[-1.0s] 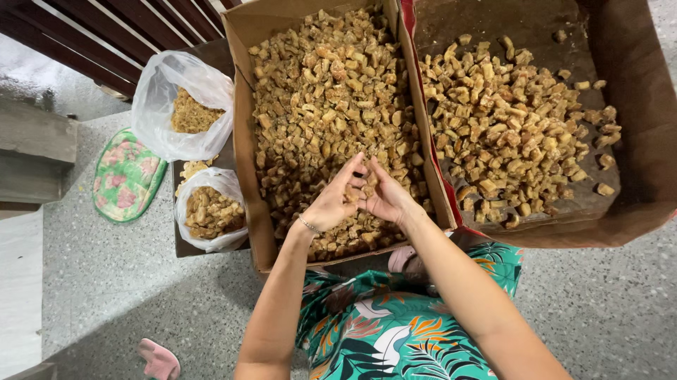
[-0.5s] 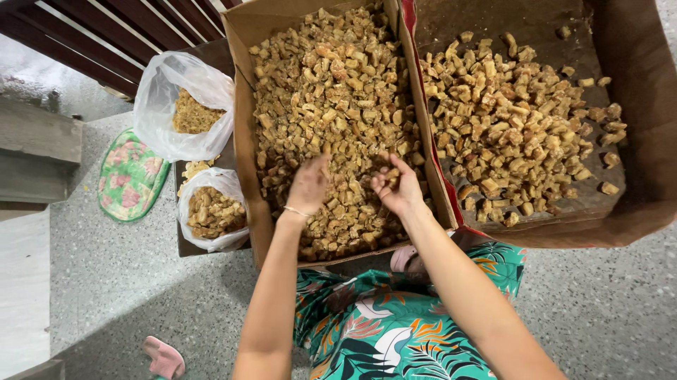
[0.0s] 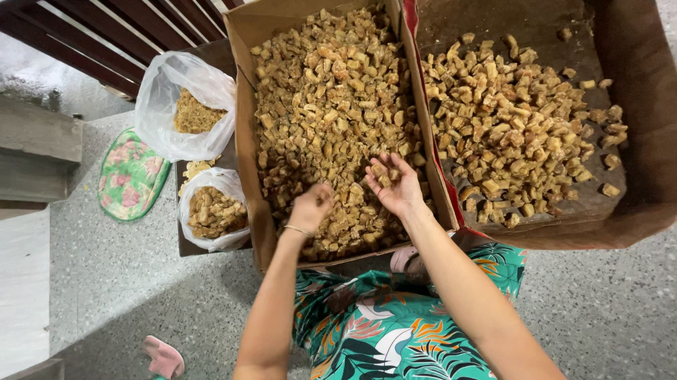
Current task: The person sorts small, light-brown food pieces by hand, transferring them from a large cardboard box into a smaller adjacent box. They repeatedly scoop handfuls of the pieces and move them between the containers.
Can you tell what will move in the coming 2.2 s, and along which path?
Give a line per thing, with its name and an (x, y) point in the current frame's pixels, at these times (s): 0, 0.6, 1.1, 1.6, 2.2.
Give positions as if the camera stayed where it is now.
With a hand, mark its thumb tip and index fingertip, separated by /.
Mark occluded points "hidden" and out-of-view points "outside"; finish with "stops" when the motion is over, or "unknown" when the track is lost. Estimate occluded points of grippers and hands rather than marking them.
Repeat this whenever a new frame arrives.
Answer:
handful of light-brown food pieces: (386, 175) (369, 182) (374, 185) (385, 179) (381, 179)
left hand: (329, 199)/(330, 199) (360, 171)/(363, 168) (367, 176)/(372, 166) (336, 210)/(333, 193) (335, 182)/(336, 176)
right hand: (395, 156)/(383, 157) (385, 152)/(358, 170) (377, 156)/(362, 171) (393, 150)/(377, 154) (393, 155)/(371, 155)

